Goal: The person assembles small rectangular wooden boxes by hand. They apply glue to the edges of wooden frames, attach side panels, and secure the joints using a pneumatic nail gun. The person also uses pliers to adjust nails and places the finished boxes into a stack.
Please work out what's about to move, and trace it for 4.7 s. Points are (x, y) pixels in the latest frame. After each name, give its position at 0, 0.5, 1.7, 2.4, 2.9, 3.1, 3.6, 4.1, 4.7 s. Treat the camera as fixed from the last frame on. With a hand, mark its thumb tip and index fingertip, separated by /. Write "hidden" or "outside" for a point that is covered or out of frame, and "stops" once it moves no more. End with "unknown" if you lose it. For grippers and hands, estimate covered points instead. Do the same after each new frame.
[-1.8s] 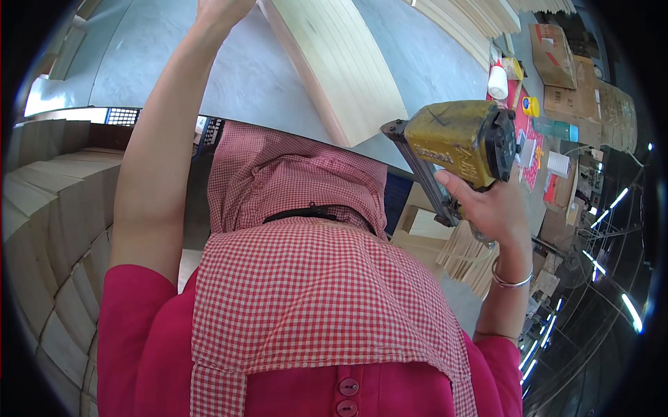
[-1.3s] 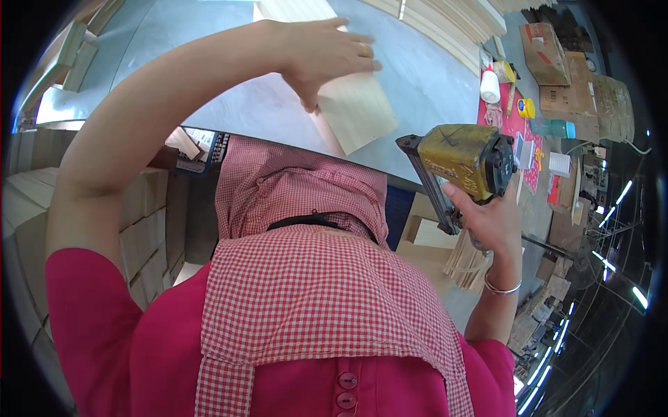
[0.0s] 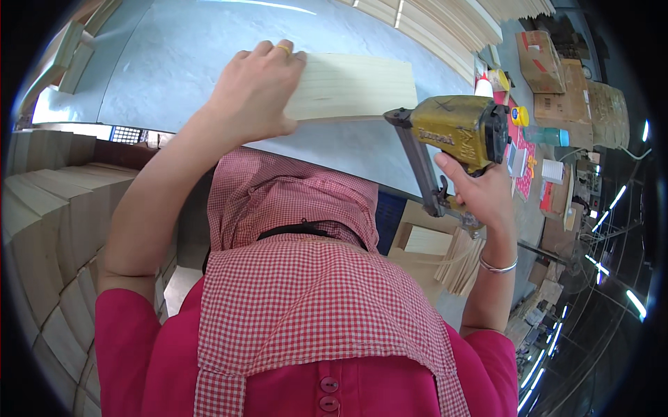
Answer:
rectangular wooden box: (326, 88) (342, 85) (323, 89) (312, 77) (315, 73) (316, 75) (316, 31) outside (377, 14)
yellow pneumatic nail gun: (454, 138) (442, 126) (373, 134) (356, 96) (359, 98) (450, 98) (493, 162) (488, 165) (508, 193)
left hand: (287, 112)/(300, 55) (307, 113)/(312, 60) (279, 135)/(272, 65) (290, 141)/(250, 60) (290, 144)/(247, 63) (284, 125)/(237, 53) (181, 88)/(247, 92) (196, 71)/(281, 65) (258, 61)/(304, 69)
right hand: (437, 155)/(449, 145) (424, 147)/(437, 133) (348, 174)/(366, 148) (337, 133)/(354, 104) (343, 133)/(362, 111) (430, 113)/(445, 107) (483, 178)/(499, 166) (487, 176)/(503, 172) (382, 103)/(407, 73)

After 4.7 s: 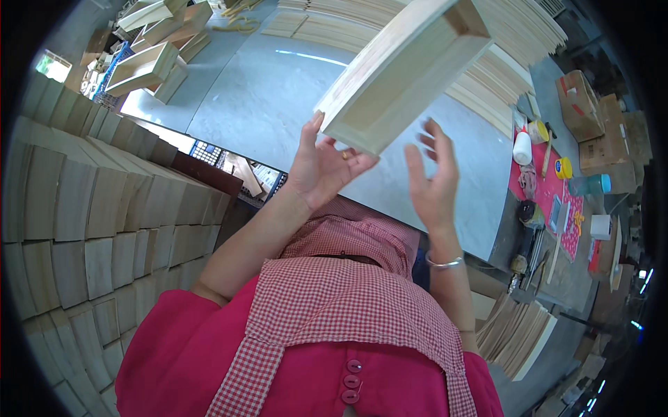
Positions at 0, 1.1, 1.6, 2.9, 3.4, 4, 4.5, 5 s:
rectangular wooden box: (405, 75) (373, 104) (370, 121) (368, 110) (357, 116) (344, 113) (350, 121) (354, 120)
yellow pneumatic nail gun: (528, 231) (548, 204) (488, 198) (489, 186) (483, 225) (449, 232) (445, 231) (508, 229)
left hand: (315, 111)/(354, 122) (352, 156)/(336, 110) (402, 193)/(405, 169) (418, 192)/(426, 141) (398, 172)/(377, 118) (396, 175)/(354, 116) (395, 176)/(357, 122) (387, 188)/(361, 132)
right hand: (411, 151)/(434, 125) (531, 217)/(539, 215) (479, 225)/(499, 201) (480, 208)/(497, 194) (459, 236)/(460, 234) (416, 258)/(423, 254) (418, 255)/(422, 251) (484, 242)/(483, 245)

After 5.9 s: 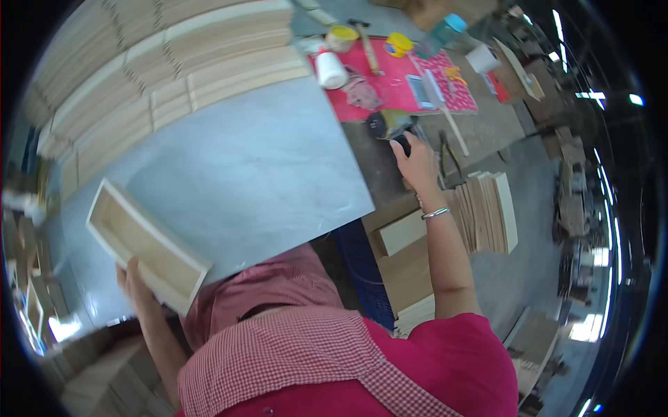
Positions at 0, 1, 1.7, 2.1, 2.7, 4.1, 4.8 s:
rectangular wooden box: (146, 246) (124, 229) (136, 232) (126, 239) (121, 244) (123, 233) (119, 235)
yellow-handled pliers: (449, 158) (479, 141) (198, 275) (197, 266) (202, 262) (200, 265) (196, 269)
left hand: (132, 253)/(128, 244) (106, 238)/(88, 219) (140, 253)/(114, 240) (148, 255)/(138, 248) (143, 260)/(131, 246) (142, 253)/(135, 246) (145, 253)/(135, 247)
right hand: (398, 143)/(411, 134) (464, 147)/(468, 152) (230, 276)/(197, 258) (228, 272)/(196, 258) (230, 260)/(224, 249) (231, 259)/(207, 232) (226, 273)/(211, 248)

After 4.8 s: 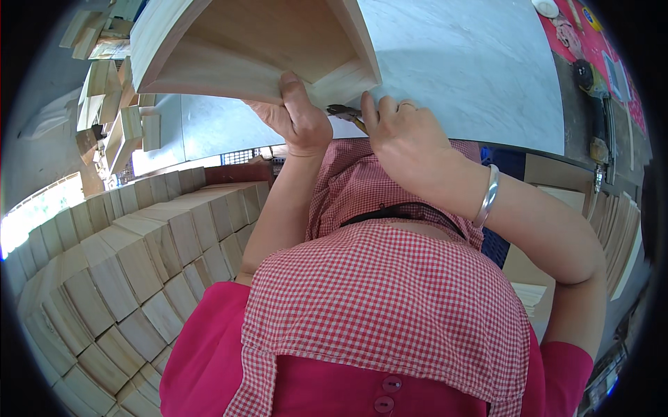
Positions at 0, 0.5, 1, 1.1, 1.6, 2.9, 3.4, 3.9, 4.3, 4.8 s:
rectangular wooden box: (261, 47) (260, 48) (259, 46) (258, 45) (252, 51) (253, 48) outside (383, 49) (383, 47) (334, 63)
yellow pneumatic nail gun: (595, 99) (595, 99) (595, 99) (595, 99) (595, 99) (595, 99) (595, 99) (587, 87) (605, 90) hidden
yellow-handled pliers: (353, 116) (374, 110) (353, 116) (352, 115) (456, 156) (363, 85) (609, 189) hidden hidden hidden
left hand: (291, 75)/(279, 65) (290, 80)/(275, 58) (293, 81)/(279, 61) (292, 81)/(277, 63) (285, 87)/(284, 69) (286, 80)/(276, 65) (280, 54)/(253, 13) (397, 44)/(405, 2) (420, 56)/(419, 13) (333, 97)/(273, 72)
right hand: (387, 137)/(380, 101) (389, 136)/(399, 123) (384, 141)/(388, 123) (380, 139)/(384, 123) (472, 175)/(481, 154) (369, 116)/(380, 115) (602, 179)/(613, 176) (596, 96)/(606, 100) (598, 106)/(606, 104) unknown

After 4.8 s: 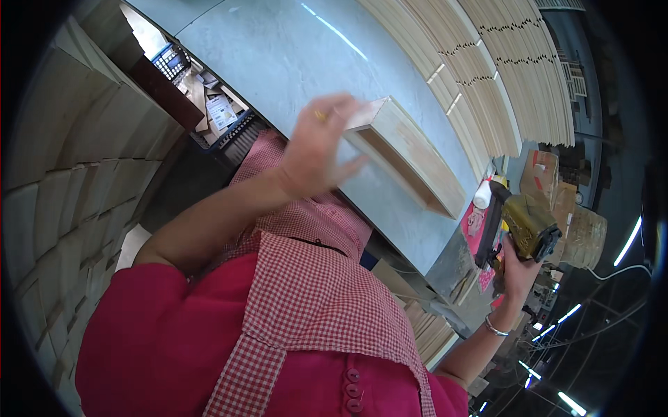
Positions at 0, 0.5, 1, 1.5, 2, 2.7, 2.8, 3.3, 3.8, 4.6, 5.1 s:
rectangular wooden box: (407, 154) (455, 112) (436, 73) (435, 74) (434, 72) (421, 46) (416, 48) (354, 87) (358, 91) hidden hidden
yellow pneumatic nail gun: (522, 227) (602, 218) (627, 246) (634, 220) (633, 209) (532, 246) (502, 256) (466, 255) (477, 265) hidden hidden
left hand: (366, 156)/(378, 111) (484, 84)/(492, 61) (463, 45)/(507, 48) (465, 36)/(503, 46) (463, 33)/(501, 44) (451, 23)/(466, 3) (449, 19)/outside outside/(346, 15) (319, 99)/(315, 100) unknown
right hand: (506, 236)/(519, 229) (561, 219)/(578, 203) (576, 210)/(597, 181) (574, 176)/(589, 145) (569, 168)/(584, 138) (507, 239)/(524, 225) (482, 257)/(501, 243) (455, 258)/(469, 255) (399, 155)/(391, 153) (406, 194)/(416, 125) (292, 174)/(293, 133)

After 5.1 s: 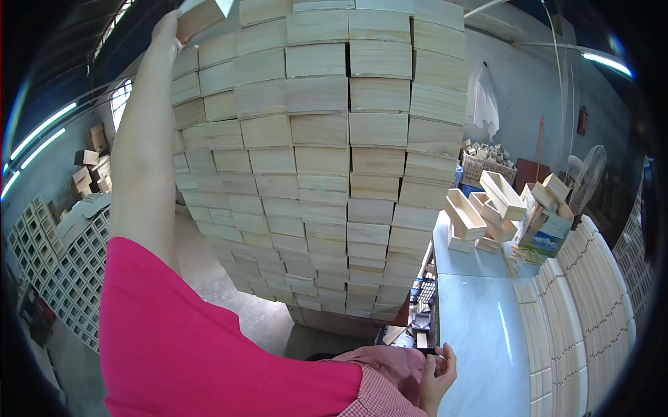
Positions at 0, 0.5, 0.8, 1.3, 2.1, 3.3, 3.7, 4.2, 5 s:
long grooved wooden strip: (538, 354) (538, 354) (538, 354) (538, 354) hidden (531, 366) (531, 369) (526, 357) (542, 371)
left hand: (179, 10)/(181, 17) (196, 13)/(201, 17) (202, 13)/(206, 19) (193, 13)/(196, 23) (373, 94)/(372, 90) (498, 333)/(486, 335) (503, 295)/(524, 290) (490, 280)/(509, 276) (502, 311)/(505, 310)
right hand: (429, 359)/(445, 345) (414, 353)/(423, 343) (411, 354)/(418, 349) (407, 361)/(411, 355) (424, 360)/(425, 355) outside outside outside outside

